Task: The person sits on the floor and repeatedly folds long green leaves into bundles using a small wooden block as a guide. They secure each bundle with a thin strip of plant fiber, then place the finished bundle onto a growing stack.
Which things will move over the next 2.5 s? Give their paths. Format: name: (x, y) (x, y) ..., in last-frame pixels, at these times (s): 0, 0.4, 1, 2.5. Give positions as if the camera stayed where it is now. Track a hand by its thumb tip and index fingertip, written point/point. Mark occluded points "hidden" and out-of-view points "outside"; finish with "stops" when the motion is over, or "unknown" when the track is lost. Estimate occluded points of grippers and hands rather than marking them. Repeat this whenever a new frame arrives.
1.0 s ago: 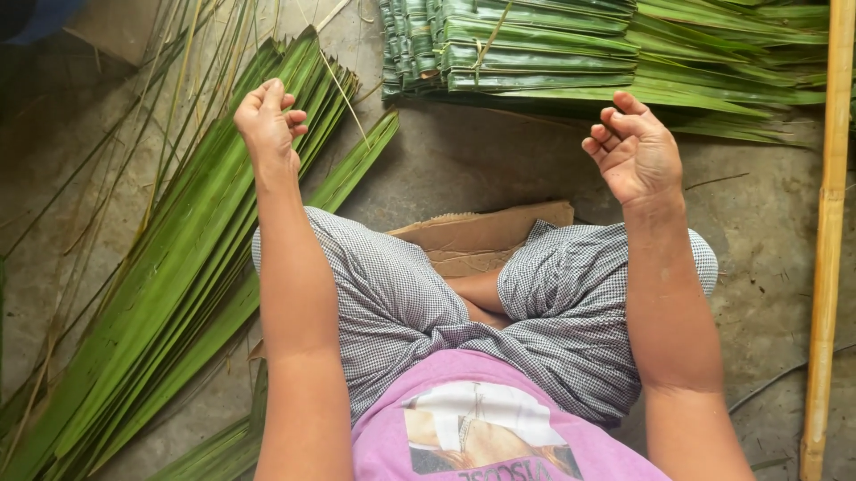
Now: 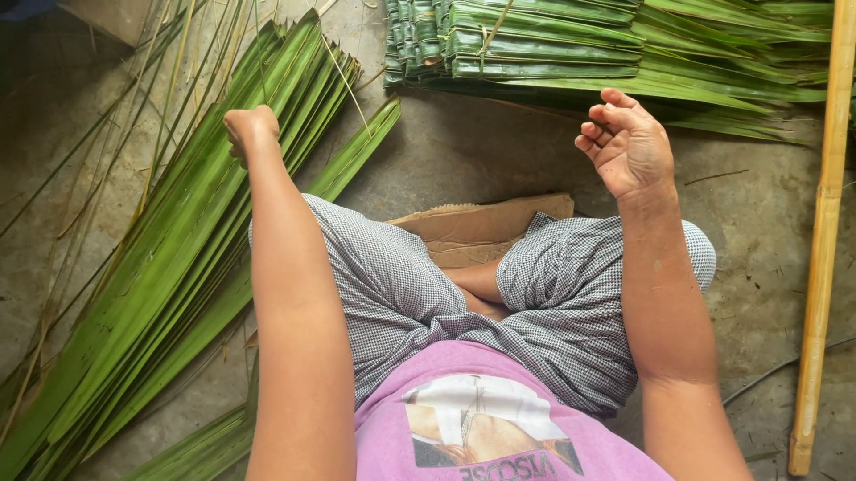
thin pale plant fiber strip: hidden hidden (376, 46) (370, 155)
left hand: (258, 114)/(250, 118) (277, 124)/(273, 124) (387, 96)/(392, 74) (499, 165)/(503, 147)
right hand: (605, 107)/(606, 94) (602, 107)/(602, 95) (548, 123)/(548, 113) (518, 143)/(514, 143)

